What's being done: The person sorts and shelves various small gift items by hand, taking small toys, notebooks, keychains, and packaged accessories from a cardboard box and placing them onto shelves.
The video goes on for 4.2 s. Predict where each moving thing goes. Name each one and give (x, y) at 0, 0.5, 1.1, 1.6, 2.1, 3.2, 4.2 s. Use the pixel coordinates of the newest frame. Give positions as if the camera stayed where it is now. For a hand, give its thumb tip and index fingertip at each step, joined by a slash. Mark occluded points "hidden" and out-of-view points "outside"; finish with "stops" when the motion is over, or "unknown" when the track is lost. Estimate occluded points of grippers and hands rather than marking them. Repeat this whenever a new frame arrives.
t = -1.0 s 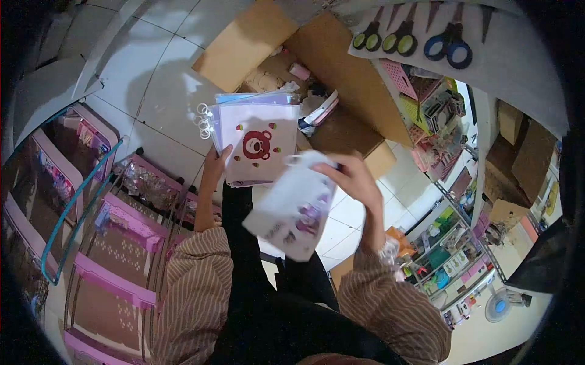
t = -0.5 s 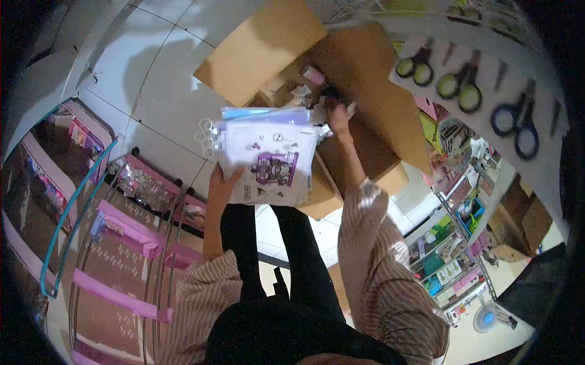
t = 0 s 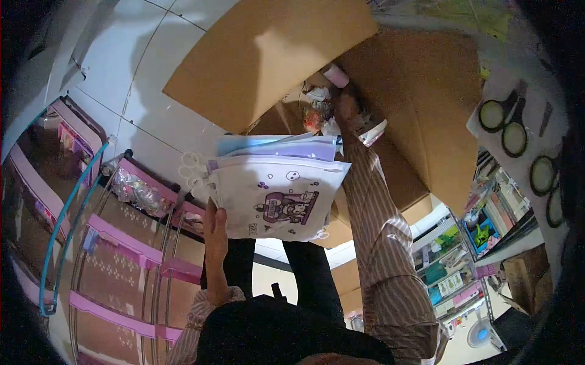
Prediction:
pink phone pouch in clear packaging: (369, 133) (369, 133) (374, 149) (380, 148) (374, 168) outside outside
left hand: (219, 208)/(212, 195) (219, 207)/(214, 197) (222, 249)/(213, 233) (352, 277)/(351, 269) (341, 289)/(340, 282) (349, 346)/(344, 328) outside
right hand: (339, 94)/(341, 89) (338, 103)/(345, 95) (369, 166)/(367, 156) (371, 164)/(366, 154) (369, 188)/(366, 180) (476, 336)/(482, 323) outside

